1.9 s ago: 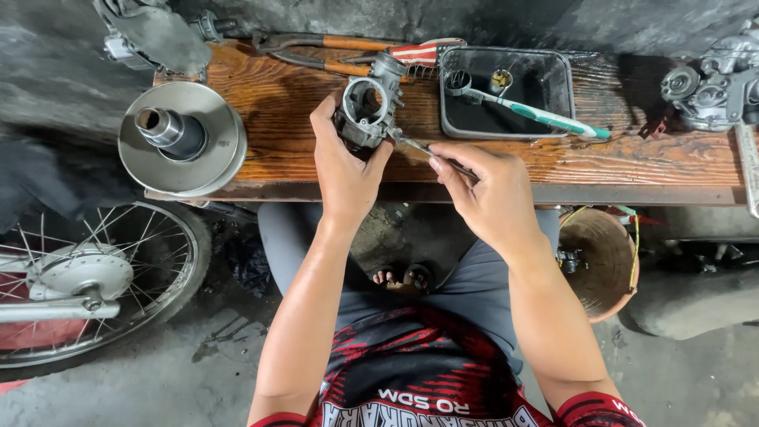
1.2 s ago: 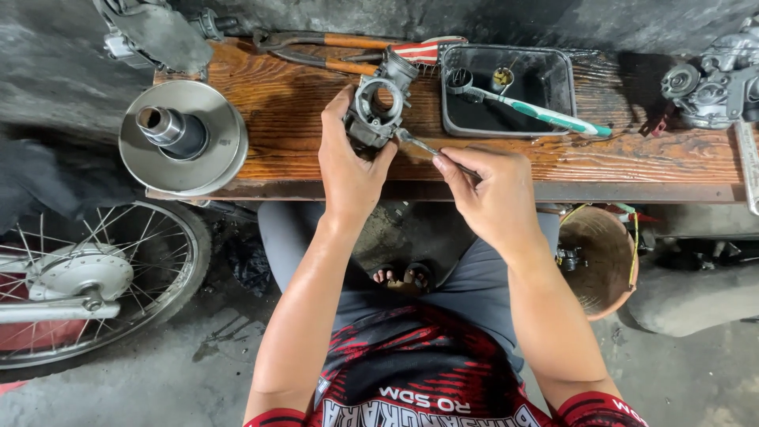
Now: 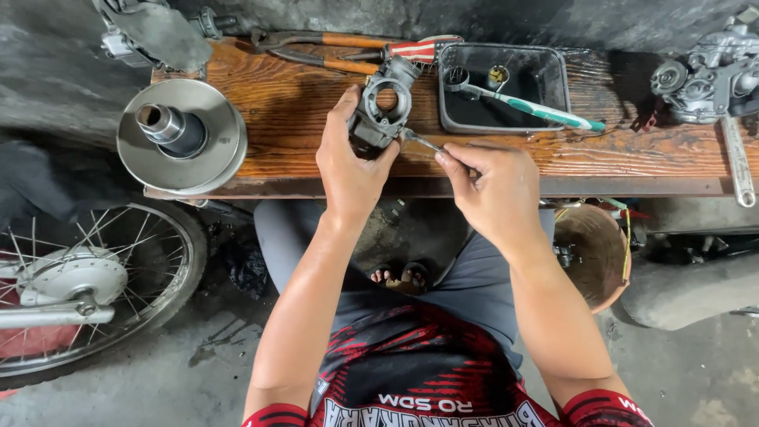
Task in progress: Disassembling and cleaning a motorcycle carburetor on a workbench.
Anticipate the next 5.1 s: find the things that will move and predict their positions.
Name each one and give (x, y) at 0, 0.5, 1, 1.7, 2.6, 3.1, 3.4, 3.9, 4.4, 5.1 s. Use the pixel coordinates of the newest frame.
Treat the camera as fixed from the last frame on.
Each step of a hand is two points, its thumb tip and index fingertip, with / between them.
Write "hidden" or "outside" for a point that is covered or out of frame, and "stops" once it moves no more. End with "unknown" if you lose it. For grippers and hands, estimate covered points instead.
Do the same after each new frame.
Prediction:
metal T-handle socket wrench: (463, 165) (469, 165) (490, 148) (498, 158) (459, 180) (462, 179) (467, 177) (478, 175) (457, 192) (450, 200)
left hand: (397, 135)/(353, 92) (398, 141)/(355, 94) (409, 135)/(354, 95) (407, 130)/(350, 89) (397, 132)/(347, 86) (394, 136)/(349, 85) (399, 142)/(361, 84) (397, 137)/(346, 89) (393, 139)/(345, 91) (397, 139)/(339, 111)
right hand: (444, 158)/(443, 154) (453, 145)/(451, 136) (477, 145)/(468, 137) (473, 156)/(458, 145) (470, 202)/(459, 179) (480, 201)/(469, 187) (491, 199)/(478, 181) (491, 200)/(476, 182) (487, 209)/(452, 197) (484, 223)/(447, 210)

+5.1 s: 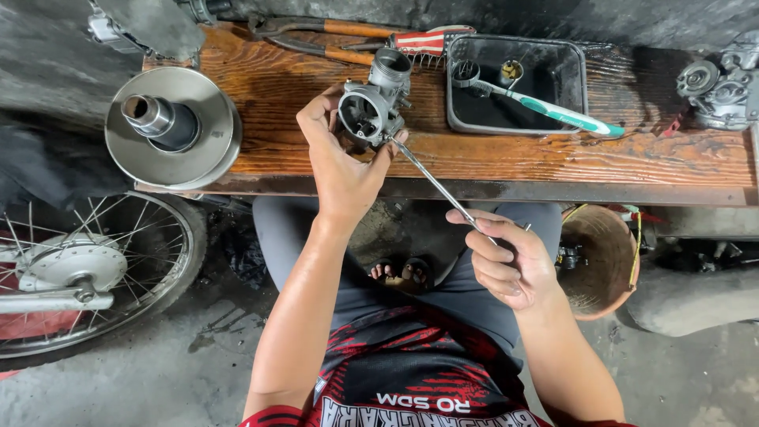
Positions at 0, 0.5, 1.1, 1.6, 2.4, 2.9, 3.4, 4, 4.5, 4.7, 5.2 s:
grey metal carburetor body: (374, 102) (380, 102) (381, 103) (381, 105) (384, 107) (377, 107) (373, 114) (379, 112) (367, 113) (372, 112) (387, 94)
metal T-handle socket wrench: (453, 202) (458, 198) (459, 202) (460, 195) (474, 180) (470, 197) (457, 210) (461, 209) (456, 205) (460, 204) (476, 195)
left hand: (401, 136)/(340, 105) (399, 141)/(347, 105) (399, 143)/(346, 106) (396, 140)/(349, 97) (403, 141)/(358, 96) (401, 144)/(342, 113) (401, 141)/(335, 124) (397, 146)/(340, 126) (384, 143)/(331, 127) (391, 143)/(334, 126) (417, 124)/(349, 106)
right hand: (488, 227)/(449, 211) (492, 218)/(462, 208) (477, 231)/(463, 208) (482, 220)/(469, 197) (524, 203)/(489, 169) (494, 218)/(472, 200) (484, 235)/(458, 219) (483, 232)/(464, 214) (487, 228)/(462, 215) (492, 226)/(468, 214) (509, 219)/(481, 207)

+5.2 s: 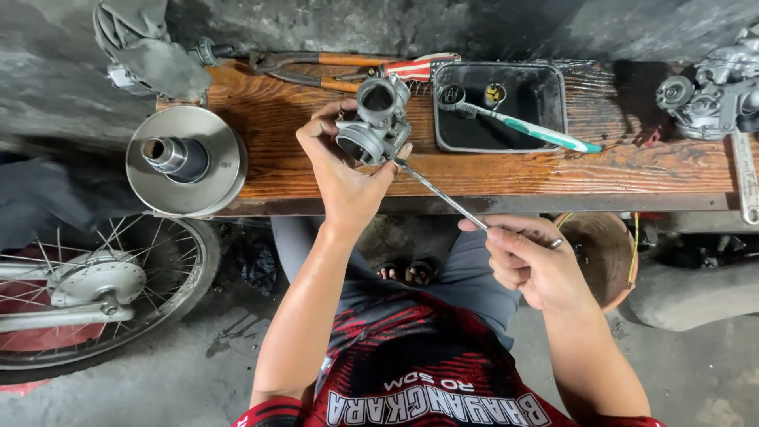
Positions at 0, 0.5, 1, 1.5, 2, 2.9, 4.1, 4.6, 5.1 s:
grey metal carburetor body: (374, 122) (385, 109) (388, 108) (379, 104) (373, 104) (361, 117) (350, 114) (354, 111) (354, 109)
metal T-handle socket wrench: (463, 211) (472, 201) (473, 202) (464, 200) (463, 203) (470, 180) (474, 159) (475, 150) (470, 149)
left hand: (404, 148)/(339, 135) (416, 132)/(347, 119) (419, 132)/(352, 119) (401, 132)/(346, 115) (392, 139)/(338, 114) (387, 141)/(331, 122) (380, 145)/(324, 122) (385, 138)/(327, 119) (382, 135)/(325, 116)
right hand: (493, 234)/(467, 222) (503, 226)/(477, 211) (504, 228)/(478, 213) (489, 225)/(466, 208) (487, 227)/(466, 202) (497, 189)/(504, 156) (542, 174)/(541, 163) (568, 178)/(564, 143) (567, 169)/(538, 139)

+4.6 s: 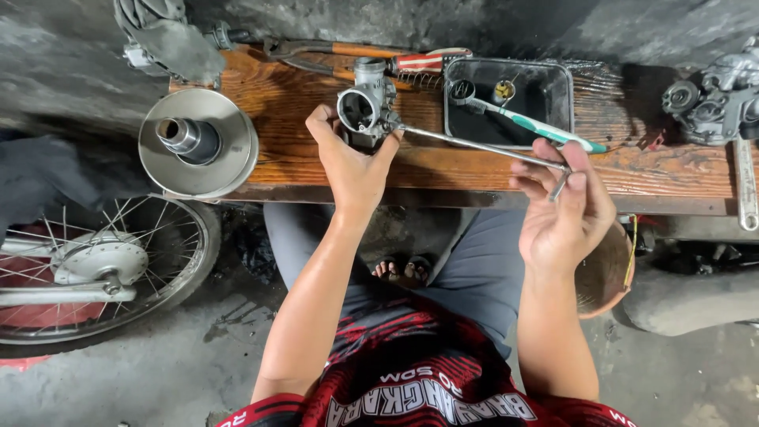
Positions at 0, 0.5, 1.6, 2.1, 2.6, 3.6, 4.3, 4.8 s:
right hand: (578, 179)/(575, 145) (576, 171)/(548, 140) (569, 153)/(536, 140) (554, 159)/(537, 140) (571, 162)/(553, 145) (531, 149)/(527, 130) (514, 138)/(517, 131) (512, 139)/(511, 128)

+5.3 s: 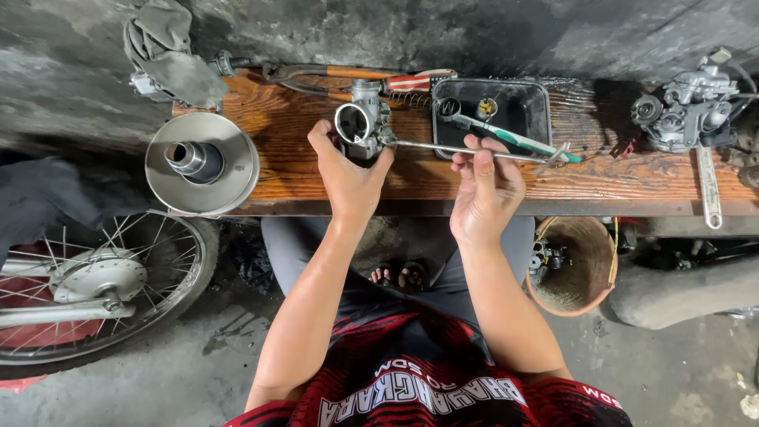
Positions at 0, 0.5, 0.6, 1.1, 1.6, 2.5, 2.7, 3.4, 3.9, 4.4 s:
grey metal carburetor body: (362, 120) (369, 121) (368, 120) (370, 119) (365, 122) (338, 121) (339, 122) (354, 123) stops
metal T-handle socket wrench: (477, 152) (480, 155) (480, 151) (454, 155) (484, 150) (420, 52) (409, 55) (396, 73) stops
left hand: (388, 147)/(336, 125) (394, 145)/(339, 121) (394, 144)/(341, 121) (396, 147)/(341, 122) (396, 145)/(339, 126) (370, 143)/(314, 134) (373, 142)/(316, 132) (383, 141)/(327, 130) (385, 144)/(329, 130) (384, 147)/(329, 130)
right hand: (486, 153)/(485, 141) (483, 149)/(486, 146) (484, 145)/(491, 147) (461, 156)/(457, 140) (503, 156)/(499, 144) (440, 52)/(432, 42) (432, 55)/(419, 49) (393, 132)/(386, 124) (380, 146)/(381, 143) (381, 147)/(383, 147)

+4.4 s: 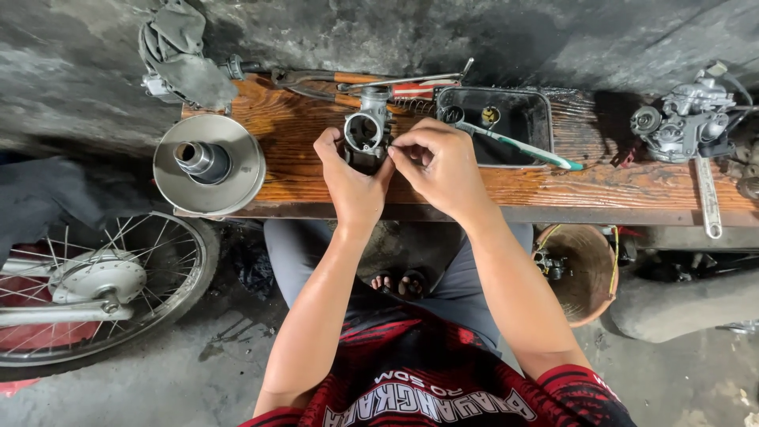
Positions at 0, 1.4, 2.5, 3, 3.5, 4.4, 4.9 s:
grey metal carburetor body: (369, 128) (382, 129) (329, 132) (332, 130) (352, 136) (364, 143) (361, 139)
red-and-white striped screwdriver: (406, 91) (406, 91) hidden (371, 84) (403, 63) (437, 176) (444, 176)
left hand: (392, 151)/(340, 133) (407, 156)/(356, 128) (353, 150)/(294, 131) (360, 150)/(301, 128) (377, 155)/(318, 127) (389, 149)/(348, 123) (386, 155)/(337, 122)
right hand: (392, 149)/(394, 149) (421, 149)/(427, 141) (384, 92)/(378, 89) (382, 82)/(378, 82) (404, 51)/(401, 35) (455, 168)/(450, 162) (466, 179)/(437, 168)

